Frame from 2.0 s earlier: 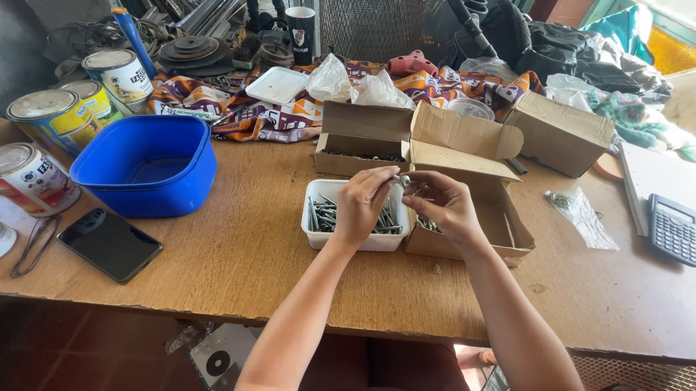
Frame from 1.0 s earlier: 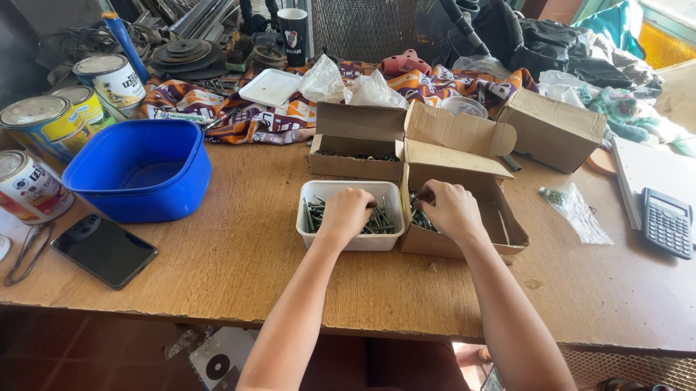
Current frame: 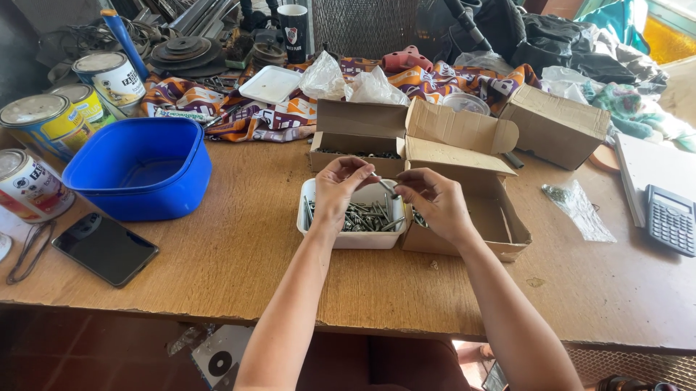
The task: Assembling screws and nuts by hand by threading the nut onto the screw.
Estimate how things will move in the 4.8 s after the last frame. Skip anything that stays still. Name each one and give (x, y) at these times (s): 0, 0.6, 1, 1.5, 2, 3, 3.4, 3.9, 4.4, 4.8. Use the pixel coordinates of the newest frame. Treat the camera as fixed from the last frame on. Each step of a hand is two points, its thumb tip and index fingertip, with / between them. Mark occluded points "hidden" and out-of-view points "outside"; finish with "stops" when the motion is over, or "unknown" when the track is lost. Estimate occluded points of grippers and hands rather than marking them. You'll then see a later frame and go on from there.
silver hex-head screw: (385, 186) (408, 179) (414, 176) (410, 178) (391, 191) (432, 175) hidden hidden hidden hidden
silver hex-head screw: hidden hidden hidden hidden hidden hidden hidden (384, 177) (415, 176) (411, 178)
left hand: (374, 167)/(364, 164) (403, 189)/(404, 180) (409, 200)/(412, 187) (412, 205)/(405, 190) (387, 176)/(395, 168) (381, 207)/(379, 205) (390, 227)/(398, 224) (390, 179)/(388, 171) (412, 198)/(416, 192) (415, 201)/(414, 194)
right hand: (397, 186)/(399, 173) (405, 179)/(407, 171) (414, 172)/(411, 167) (414, 176)/(405, 169) (386, 202)/(391, 189) (427, 180)/(429, 171) (430, 202)/(430, 194) (398, 194)/(402, 179) (417, 175)/(414, 175) (414, 175)/(408, 176)

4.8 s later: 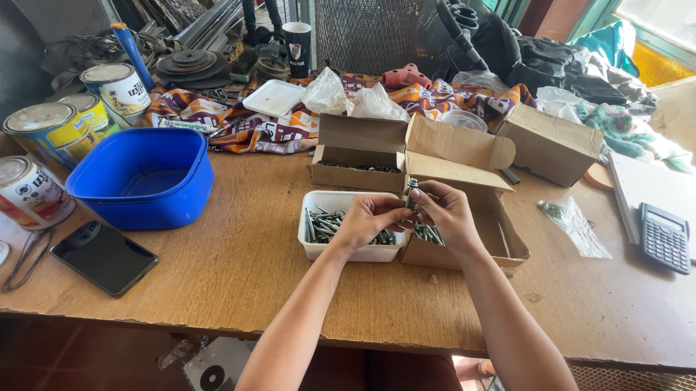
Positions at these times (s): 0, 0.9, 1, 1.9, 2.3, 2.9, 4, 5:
silver hex-head screw: (411, 191) (413, 195) (413, 194) (415, 193) (455, 201) hidden hidden hidden
silver hex-head screw: hidden hidden hidden hidden hidden (367, 174) (412, 187) (416, 189)
left hand: (415, 214)/(413, 207) (417, 217)/(421, 212) (419, 218)/(424, 213) (422, 220)/(426, 215) (378, 211)/(375, 207) (356, 180)/(359, 182) (422, 207)/(421, 200) (418, 207)/(421, 207)
right hand: (414, 189)/(409, 189) (405, 197)/(411, 197) (405, 198)/(412, 198) (406, 195)/(414, 195) (457, 205)/(460, 203) (425, 191)/(425, 188) (408, 190)/(407, 189) (413, 190)/(411, 182)

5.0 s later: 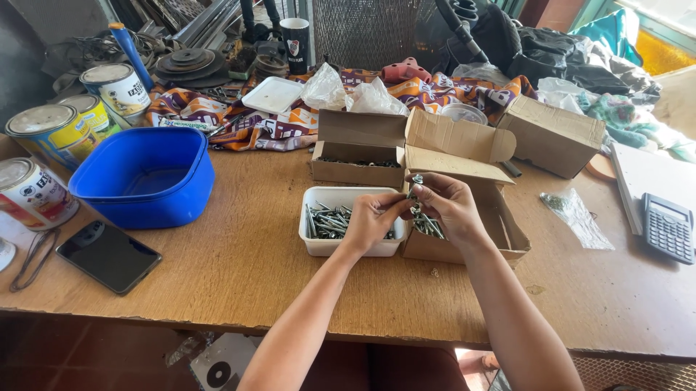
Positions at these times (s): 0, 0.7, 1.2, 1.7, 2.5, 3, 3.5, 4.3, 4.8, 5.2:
silver hex-head screw: (415, 185) (416, 186) (407, 180) (409, 185) (389, 206) hidden hidden hidden hidden hidden
silver hex-head screw: hidden hidden hidden hidden hidden hidden (372, 204) (409, 186) (414, 188) (408, 182)
left hand: (417, 202)/(421, 203) (416, 203)/(419, 201) (410, 193)/(419, 193) (414, 203)/(411, 194) (406, 205)/(409, 193) (361, 212)/(363, 202) (372, 206)/(374, 201) (414, 206)/(412, 198) (414, 206)/(412, 203) (412, 198)/(419, 197)
right hand: (413, 185)/(410, 178) (413, 184)/(414, 180) (409, 184)/(406, 179) (405, 190)/(408, 186) (394, 207)/(401, 196) (440, 201)/(440, 195) (406, 197)/(409, 189) (406, 187)/(404, 183) (406, 185)/(416, 181) (402, 187)/(403, 182)

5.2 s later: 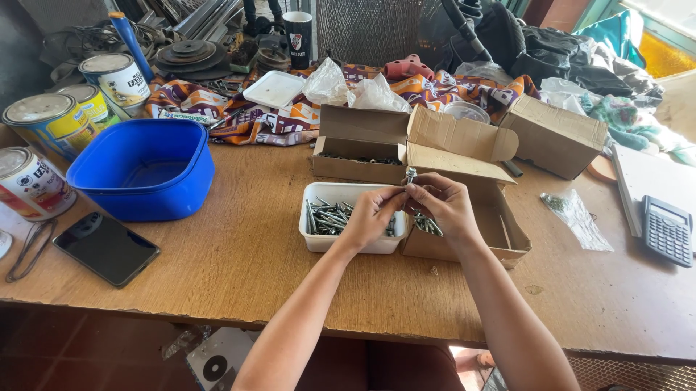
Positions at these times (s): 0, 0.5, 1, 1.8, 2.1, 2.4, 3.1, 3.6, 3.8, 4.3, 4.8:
silver hex-head screw: (410, 179) (411, 184) (407, 181) (394, 192) (400, 196) (402, 194) hidden hidden hidden hidden hidden
left hand: (414, 195)/(421, 194) (418, 203)/(423, 200) (411, 200)/(424, 201) (392, 186)/(400, 178) (398, 191)/(407, 184) (398, 189)/(404, 184) (380, 221)/(380, 214) (381, 220)/(386, 216) (379, 220)/(385, 222) (377, 214)/(382, 218) (407, 191)/(406, 182)
right hand: (404, 185)/(404, 179) (404, 189)/(412, 187) (400, 190)/(405, 186) (395, 199)/(396, 189) (399, 194)/(400, 186) (398, 193)/(400, 186) (438, 199)/(445, 191) (417, 201)/(418, 198) (416, 201)/(416, 198) (417, 202)/(416, 197) (399, 191)/(405, 175)

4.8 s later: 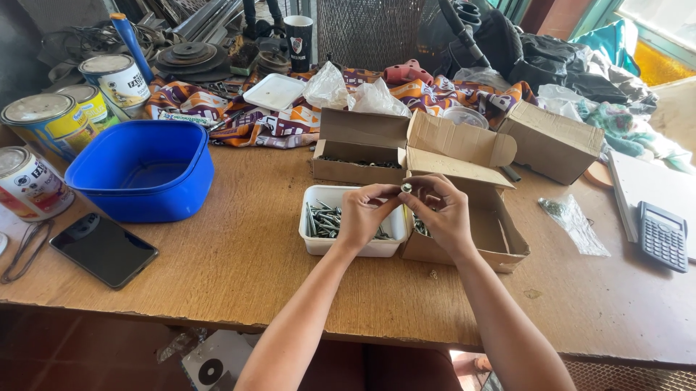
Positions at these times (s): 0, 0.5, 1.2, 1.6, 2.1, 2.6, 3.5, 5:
left hand: (408, 196)/(406, 187) (415, 205)/(412, 195) (418, 210)/(415, 201) (415, 206)/(412, 198) (414, 207)/(414, 201) (415, 206)/(416, 200) (414, 205)/(421, 205) (417, 202)/(423, 196)
right hand: (400, 195)/(405, 180) (408, 189)/(408, 182) (411, 184)/(417, 182) (407, 190)/(409, 182) (407, 189)/(417, 181) (406, 187)/(414, 180) (414, 184)/(417, 184) (415, 182)/(416, 180)

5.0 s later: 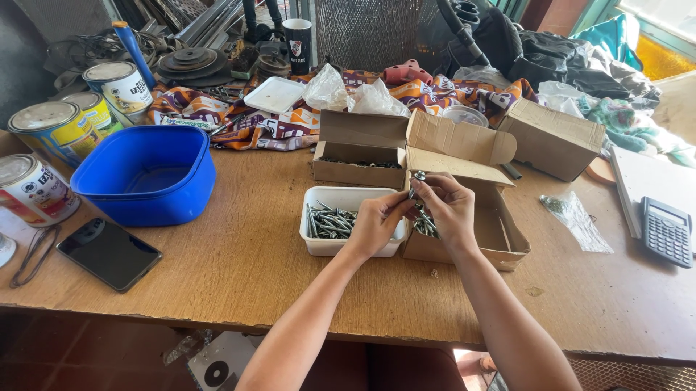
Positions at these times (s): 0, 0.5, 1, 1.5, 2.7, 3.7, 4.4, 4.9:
silver hex-head screw: (418, 182) (423, 183) (421, 183) (412, 196) hidden hidden hidden hidden
silver hex-head screw: hidden hidden hidden hidden hidden hidden (399, 195) (409, 185)
left hand: (417, 200)/(423, 195) (416, 201)/(424, 197) (413, 202)/(423, 199) (404, 198)/(408, 193) (370, 223)/(367, 225) (373, 220)/(373, 217) (401, 196)/(388, 180) (410, 206)/(415, 207)
right hand: (415, 181)/(416, 179) (418, 178)/(421, 179) (411, 182)/(417, 181) (408, 191)/(418, 191) (437, 220)/(441, 216) (409, 198)/(410, 191) (391, 205)/(397, 199) (409, 184)/(406, 186)

